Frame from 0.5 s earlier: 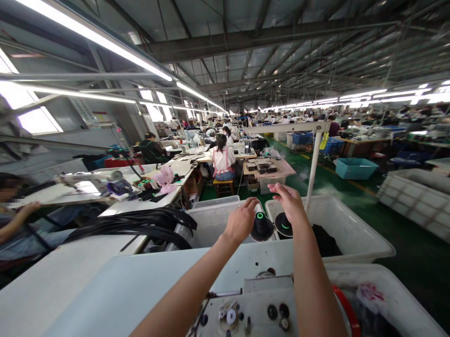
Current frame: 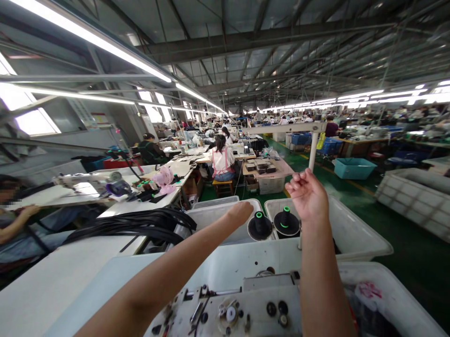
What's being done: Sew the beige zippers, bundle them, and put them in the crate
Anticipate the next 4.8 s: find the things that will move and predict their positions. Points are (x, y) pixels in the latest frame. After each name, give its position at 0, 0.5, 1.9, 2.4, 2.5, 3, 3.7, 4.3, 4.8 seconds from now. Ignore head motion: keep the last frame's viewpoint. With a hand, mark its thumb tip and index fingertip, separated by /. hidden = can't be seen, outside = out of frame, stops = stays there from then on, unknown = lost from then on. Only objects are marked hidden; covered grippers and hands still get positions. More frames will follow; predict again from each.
thin sewing thread strand: hidden (253, 208) (261, 251) (258, 235) (253, 238) (240, 244) (230, 241) stops
left hand: (247, 213)/(250, 217) (251, 200)/(249, 205) (252, 254)/(260, 254) (249, 239)/(252, 238) (249, 239)/(253, 237) (235, 246)/(237, 249) (221, 253)/(230, 244) (218, 238)/(227, 239) (227, 244)/(235, 246)
right hand: (305, 171)/(301, 179) (265, 205)/(261, 197) (264, 250)/(265, 247) (268, 243)/(271, 222) (261, 243)/(265, 225) (248, 249)/(262, 229) (226, 249)/(240, 232) (234, 252)/(245, 238) (235, 237)/(241, 227)

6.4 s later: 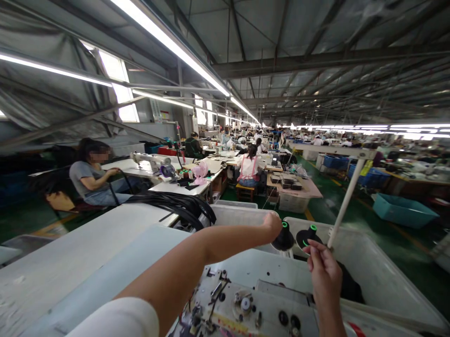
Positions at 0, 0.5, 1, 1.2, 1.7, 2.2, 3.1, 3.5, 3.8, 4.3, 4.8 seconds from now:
right hand: (312, 246)/(310, 242) (303, 238)/(300, 232) (294, 233)/(291, 231) (286, 241)/(289, 239) (287, 247)/(287, 246) (289, 232)/(293, 227) (285, 230)/(286, 229) (280, 239)/(279, 237) (291, 236)/(291, 239) (284, 237)/(284, 235) (285, 235)/(284, 233)

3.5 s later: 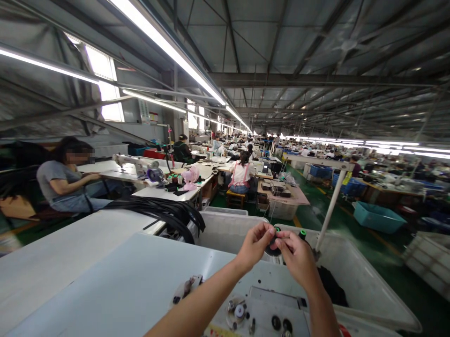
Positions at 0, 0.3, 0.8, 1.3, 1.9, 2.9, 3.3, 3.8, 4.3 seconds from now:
thin sewing thread strand: (276, 234) (276, 231) (278, 233) (278, 233) (275, 238) (281, 240) (282, 239) (285, 229) (284, 224)
left hand: (276, 230)/(275, 236) (268, 224)/(267, 230) (276, 233)/(279, 236) (275, 234)/(277, 239) (274, 236)/(277, 238) (280, 240)/(281, 245) (284, 240)/(284, 247) (283, 231)/(285, 235) (285, 227)/(285, 230)
right hand: (278, 239)/(277, 238) (287, 237)/(287, 240) (282, 237)/(280, 236) (282, 236)/(281, 234) (275, 242)/(276, 248) (283, 246)/(283, 225) (287, 237)/(284, 241) (291, 227)/(290, 230) (291, 221)/(287, 224)

